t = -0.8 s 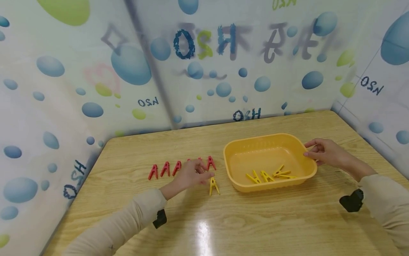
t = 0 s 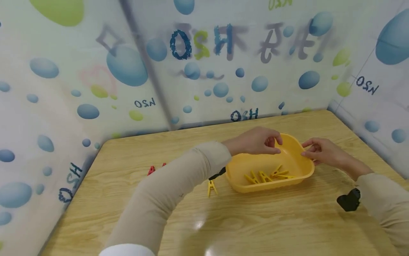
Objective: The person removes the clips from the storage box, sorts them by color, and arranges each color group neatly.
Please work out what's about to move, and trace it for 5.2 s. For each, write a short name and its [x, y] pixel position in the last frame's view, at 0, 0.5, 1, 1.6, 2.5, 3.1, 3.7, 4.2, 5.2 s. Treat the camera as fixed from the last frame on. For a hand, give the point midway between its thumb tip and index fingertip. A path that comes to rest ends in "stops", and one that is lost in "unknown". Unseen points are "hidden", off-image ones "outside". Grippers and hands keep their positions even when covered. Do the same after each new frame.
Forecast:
yellow clothespin: [278, 172] [278, 172] [278, 172] [279, 172] [277, 156] [247, 153] [202, 153] [195, 180] [197, 187]
left hand: [276, 149] [288, 153] [281, 166] [276, 167] [271, 152] [238, 152] [194, 157] [187, 184] [187, 186]

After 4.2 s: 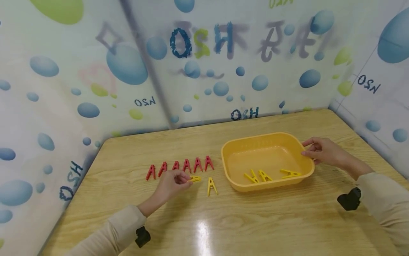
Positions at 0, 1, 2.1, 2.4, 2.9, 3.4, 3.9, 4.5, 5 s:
left hand: [187, 183] [187, 185] [193, 193] [193, 192] [208, 169] [254, 162] [284, 152] [287, 168] [286, 172]

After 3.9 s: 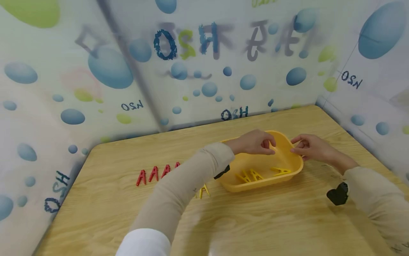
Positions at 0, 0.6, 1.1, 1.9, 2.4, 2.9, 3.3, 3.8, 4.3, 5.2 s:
yellow clothespin: [281, 171] [281, 171] [282, 172] [261, 148] [208, 157] [177, 180] [174, 189] [175, 189] [176, 190] [176, 193]
left hand: [272, 151] [277, 166] [276, 170] [253, 149] [201, 160] [170, 183] [168, 193] [171, 194] [170, 196] [217, 163]

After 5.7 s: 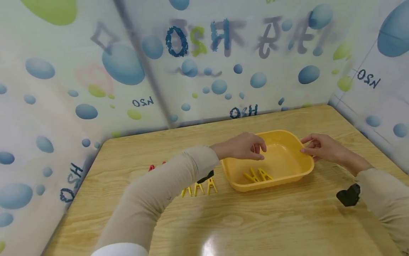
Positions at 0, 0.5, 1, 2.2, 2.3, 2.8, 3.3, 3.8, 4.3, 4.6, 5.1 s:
yellow clothespin: [265, 175] [265, 175] [269, 175] [263, 172] [260, 168] [236, 158] [190, 160] [169, 183] [168, 187] [170, 183] [170, 183]
left hand: [261, 156] [266, 166] [267, 177] [258, 171] [256, 168] [232, 164] [186, 162] [164, 183] [163, 189] [161, 189] [162, 185]

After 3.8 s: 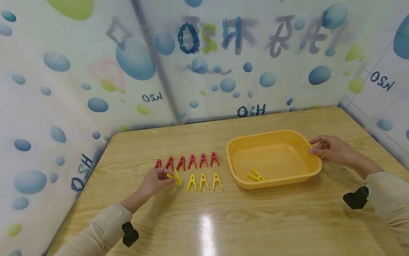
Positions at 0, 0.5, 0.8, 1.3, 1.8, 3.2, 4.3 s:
left hand: [172, 178] [170, 183] [168, 184] [169, 179] [171, 182] [172, 184] [254, 165]

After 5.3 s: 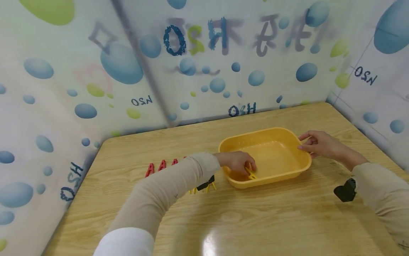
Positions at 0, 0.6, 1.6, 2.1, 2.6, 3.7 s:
yellow clothespin: [251, 174] [253, 169] [175, 167] [153, 177] [156, 185] [158, 186]
left hand: [247, 174] [247, 170] [170, 170] [148, 182] [151, 188] [154, 188]

